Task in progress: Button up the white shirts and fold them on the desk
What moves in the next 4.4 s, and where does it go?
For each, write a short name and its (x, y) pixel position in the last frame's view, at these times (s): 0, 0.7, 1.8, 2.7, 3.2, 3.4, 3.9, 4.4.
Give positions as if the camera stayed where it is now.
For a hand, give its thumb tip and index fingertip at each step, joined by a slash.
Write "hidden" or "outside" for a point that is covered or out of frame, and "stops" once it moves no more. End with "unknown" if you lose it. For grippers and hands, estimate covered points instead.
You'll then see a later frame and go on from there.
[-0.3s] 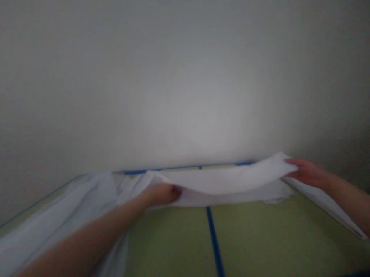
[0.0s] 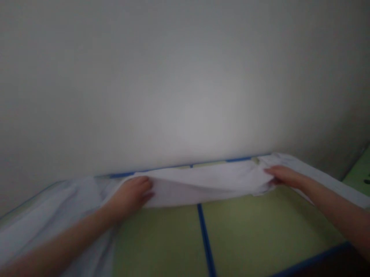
white button-up shirt: (194, 185) (195, 185) (177, 181) (180, 180) (181, 179) (181, 181) (188, 184) (188, 184)
left hand: (152, 194)/(152, 189) (167, 203)/(172, 196) (246, 168)/(244, 168) (247, 171)/(244, 172) (249, 170)/(245, 170) (251, 177)/(248, 176) (257, 205)/(253, 203) (261, 210)/(258, 202)

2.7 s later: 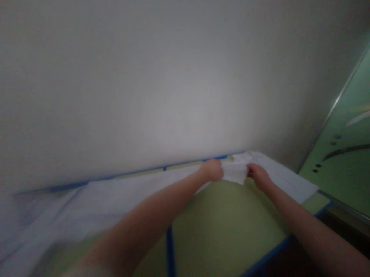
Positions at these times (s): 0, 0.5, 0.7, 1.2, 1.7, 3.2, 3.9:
white button-up shirt: (147, 188) (147, 188) (148, 189) (158, 191) (157, 191) (159, 197) (159, 197)
left hand: (220, 170)/(218, 171) (222, 169)/(219, 169) (223, 176)/(221, 175) (229, 205)/(226, 201) (231, 209)/(229, 201) (97, 208)/(90, 210) (96, 209)/(91, 210)
right hand: (247, 167)/(244, 170) (233, 186)/(228, 187) (230, 183)/(225, 176) (249, 184)/(246, 179) (245, 179)/(242, 174) unknown

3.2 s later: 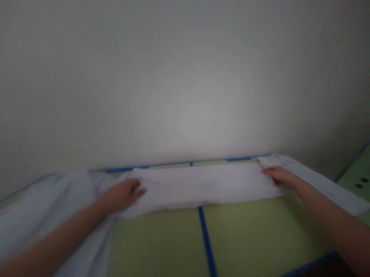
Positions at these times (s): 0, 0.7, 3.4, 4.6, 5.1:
white button-up shirt: (191, 187) (191, 187) (186, 185) (135, 208) (155, 195)
left hand: (145, 190)/(139, 191) (145, 190)/(139, 191) (223, 205)/(218, 181) (103, 174)/(116, 176) (174, 198)/(172, 180)

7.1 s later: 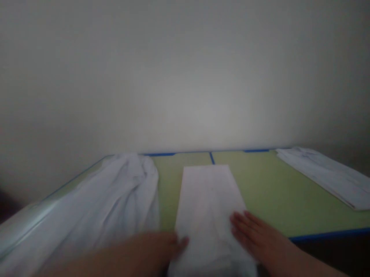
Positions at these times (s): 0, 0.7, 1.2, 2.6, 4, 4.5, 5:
white button-up shirt: (208, 223) (226, 269) (241, 218) (215, 195) (217, 197) (218, 194) (219, 194)
right hand: outside/(231, 236) outside/(260, 262) (259, 133)/(246, 125) (223, 156)/(220, 153) (224, 162)/(225, 163) (224, 162)/(222, 163) (228, 163)/(224, 165)

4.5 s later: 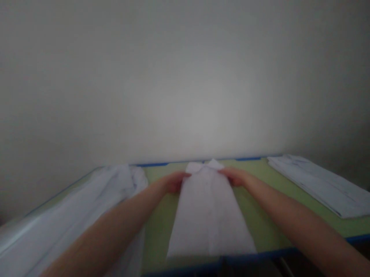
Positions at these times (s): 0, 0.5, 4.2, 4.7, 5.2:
white button-up shirt: (209, 209) (210, 209) (344, 175) (345, 171) (351, 172)
right hand: (217, 174)/(215, 175) (221, 175)/(217, 178) (337, 158)/(336, 157) outside outside/(367, 158)

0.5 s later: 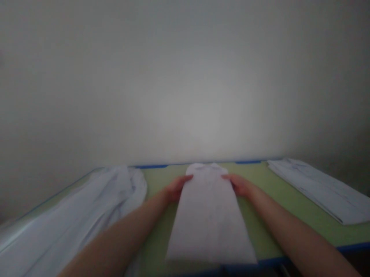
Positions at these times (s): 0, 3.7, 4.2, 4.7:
white button-up shirt: (209, 213) (345, 181) (346, 177) (353, 178)
right hand: (221, 178)/(217, 181) (338, 163)/(337, 162) outside outside/(369, 165)

